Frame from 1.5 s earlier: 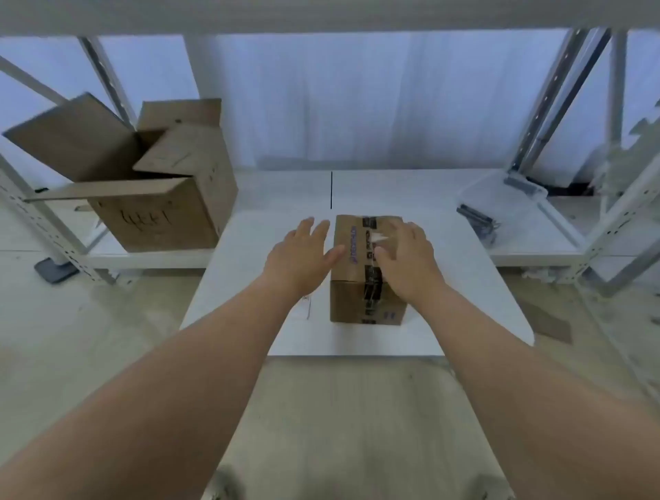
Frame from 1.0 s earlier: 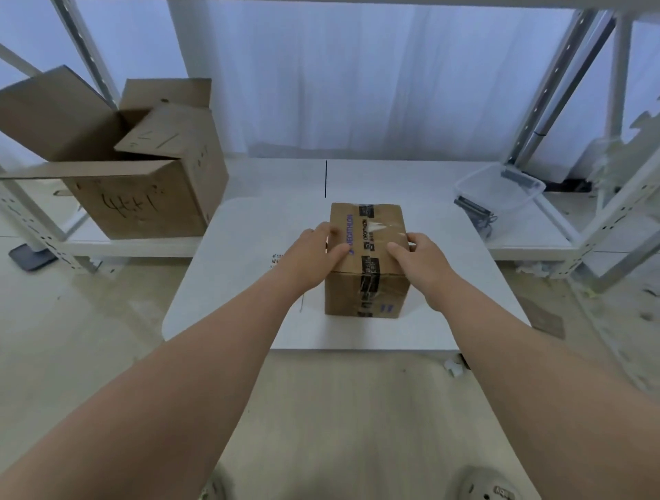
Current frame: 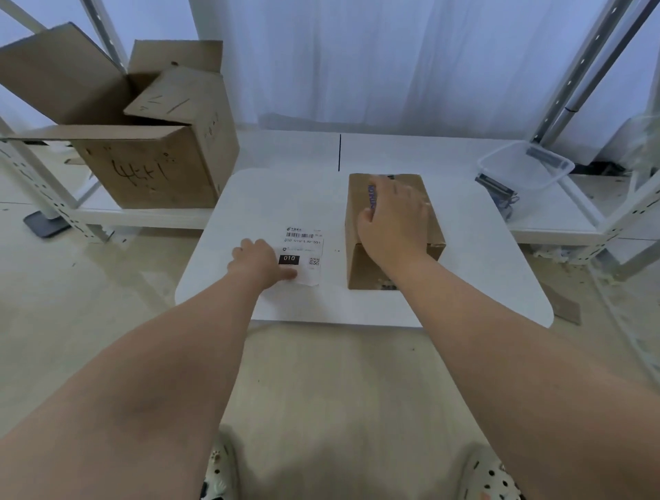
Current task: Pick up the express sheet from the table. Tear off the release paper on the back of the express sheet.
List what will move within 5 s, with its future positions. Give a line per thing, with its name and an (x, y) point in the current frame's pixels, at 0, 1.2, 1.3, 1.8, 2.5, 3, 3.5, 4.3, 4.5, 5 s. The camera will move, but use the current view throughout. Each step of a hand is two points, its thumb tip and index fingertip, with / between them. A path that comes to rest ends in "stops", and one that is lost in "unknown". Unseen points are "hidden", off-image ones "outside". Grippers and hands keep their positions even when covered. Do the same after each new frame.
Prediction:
white express shipping label: (300, 255) (303, 268) (301, 270) (303, 270) (356, 181) (393, 231) (381, 270) (381, 229) (370, 242) (351, 249)
left hand: (296, 271)/(259, 251) (295, 292)/(270, 259) (296, 282)/(266, 256) (306, 291)/(276, 270) (372, 186)/(354, 189) (360, 255)/(345, 256) (356, 223)/(343, 231) (333, 198)/(332, 208) (350, 189)/(340, 198) (352, 202)/(355, 209)
right hand: (370, 207)/(375, 178) (366, 214)/(365, 188) (364, 215)/(363, 189) (367, 213)/(366, 186) (384, 140)/(368, 158) (413, 172)/(407, 189) (359, 212)/(381, 233) (395, 194)/(402, 173) (349, 200)/(346, 202) (357, 198)/(352, 194)

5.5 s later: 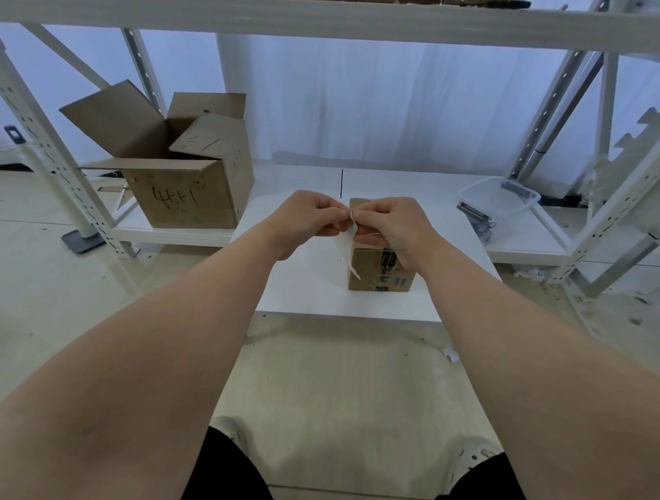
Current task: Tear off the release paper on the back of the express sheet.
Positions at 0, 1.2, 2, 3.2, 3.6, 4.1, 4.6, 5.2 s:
white express shipping label: (351, 243) (352, 246) (339, 245) (342, 247) (338, 247) (343, 247) (345, 239) (347, 157)
left hand: (346, 214)/(352, 219) (345, 211)/(348, 216) (343, 213)/(349, 215) (342, 215)/(338, 206) (342, 212)/(337, 206) (343, 209)/(340, 213) (352, 210)/(342, 208) (340, 171)/(339, 172)
right hand: (354, 215)/(351, 216) (351, 213)/(349, 215) (351, 210)/(351, 215) (346, 210)/(347, 217) (344, 205)/(344, 213) (346, 210)/(345, 217) (348, 204)/(348, 208) (350, 176)/(343, 169)

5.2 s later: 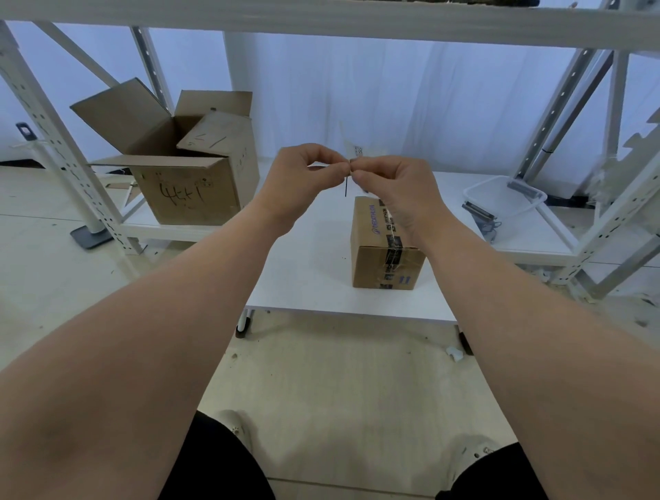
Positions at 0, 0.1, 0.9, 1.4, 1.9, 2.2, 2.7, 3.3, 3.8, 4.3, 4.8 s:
white express shipping label: (354, 155) (355, 152) (345, 155) (359, 176) (351, 155) (351, 161) (349, 171) (345, 203) (354, 211) (350, 210) (345, 206)
left hand: (347, 169)/(346, 169) (349, 164)/(348, 167) (347, 165)/(349, 169) (354, 166)/(350, 169) (354, 163)/(358, 171) (351, 169)/(356, 175) (352, 179)/(353, 187) (351, 194)/(347, 198) (347, 203)/(343, 205) (346, 194)/(343, 200) (346, 200)/(343, 203)
right hand: (356, 174)/(349, 166) (356, 169)/(351, 163) (352, 163)/(347, 164) (358, 162)/(354, 164) (361, 160)/(354, 167) (359, 169)/(352, 175) (358, 176)/(351, 183) (349, 189)/(347, 195) (351, 202)/(352, 205) (347, 200)/(348, 204) (348, 195)/(351, 196)

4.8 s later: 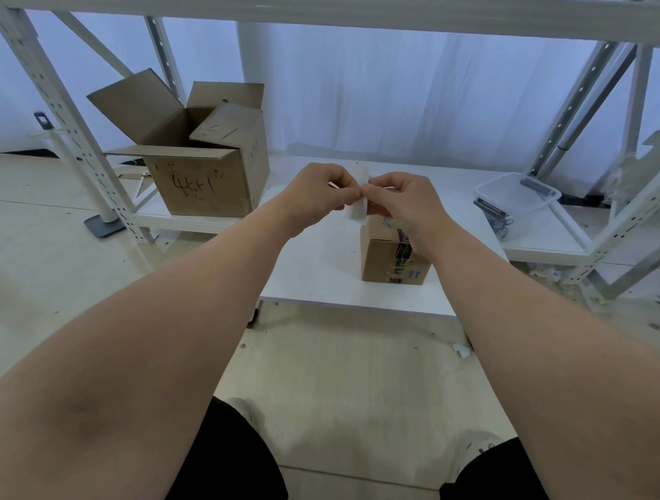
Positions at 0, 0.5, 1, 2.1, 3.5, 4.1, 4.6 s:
white express shipping label: (358, 198) (363, 205) (355, 201) (365, 184) (366, 192) (361, 198) (362, 185)
left hand: (359, 192)/(356, 195) (359, 185)/(355, 188) (356, 188)/(355, 190) (349, 174)/(347, 181) (358, 191)/(354, 195) (355, 177)/(348, 176) (365, 190)/(355, 191)

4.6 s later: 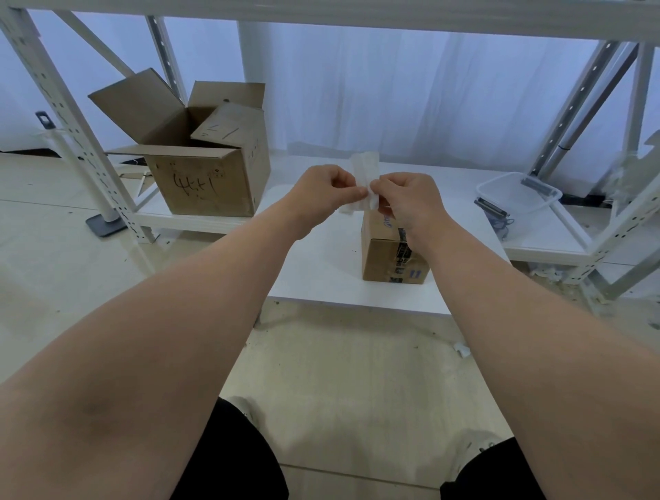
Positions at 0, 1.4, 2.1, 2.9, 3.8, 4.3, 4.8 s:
white express shipping label: (363, 185) (367, 200) (364, 206) (364, 195) (358, 205) (353, 212) (350, 209)
left hand: (366, 189)/(356, 191) (353, 179)/(355, 188) (351, 184)/(349, 190) (352, 185)/(348, 188) (348, 186)/(348, 184) (352, 184)/(348, 183) (345, 179)/(333, 169)

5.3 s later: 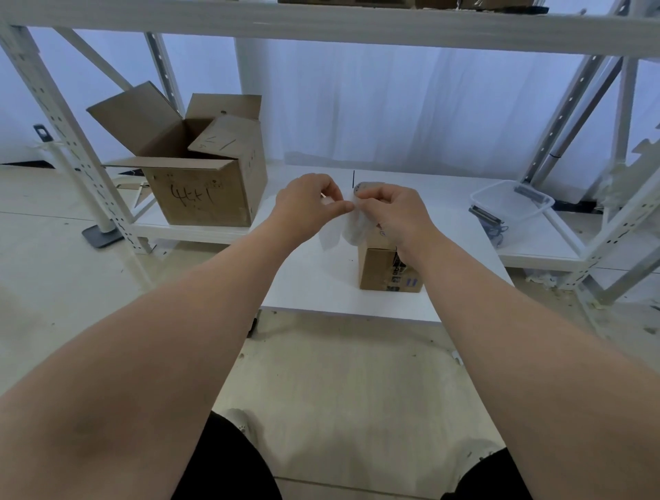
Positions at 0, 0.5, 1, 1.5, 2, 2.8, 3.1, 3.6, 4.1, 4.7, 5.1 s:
white express shipping label: (349, 220) (355, 209) (347, 214) (349, 208) (353, 198) (353, 196) (355, 198) (357, 202) (353, 202) (348, 198) (351, 195)
left hand: (354, 202)/(339, 201) (358, 205)/(344, 197) (343, 196)/(339, 199) (341, 187)/(335, 195) (343, 184)/(332, 184) (334, 185)/(342, 181) (343, 182)/(346, 183) (342, 201)/(341, 194) (329, 197)/(326, 192) (317, 195)/(315, 189) (328, 195)/(330, 190)
right hand: (359, 199)/(355, 194) (365, 196)/(360, 193) (361, 191)/(356, 189) (352, 198)/(366, 191) (357, 191)/(358, 184) (368, 189)/(364, 181) (366, 190)/(360, 181) (371, 193)/(368, 187) (366, 196)/(366, 191) (362, 194)/(361, 192) (360, 192)/(357, 188)

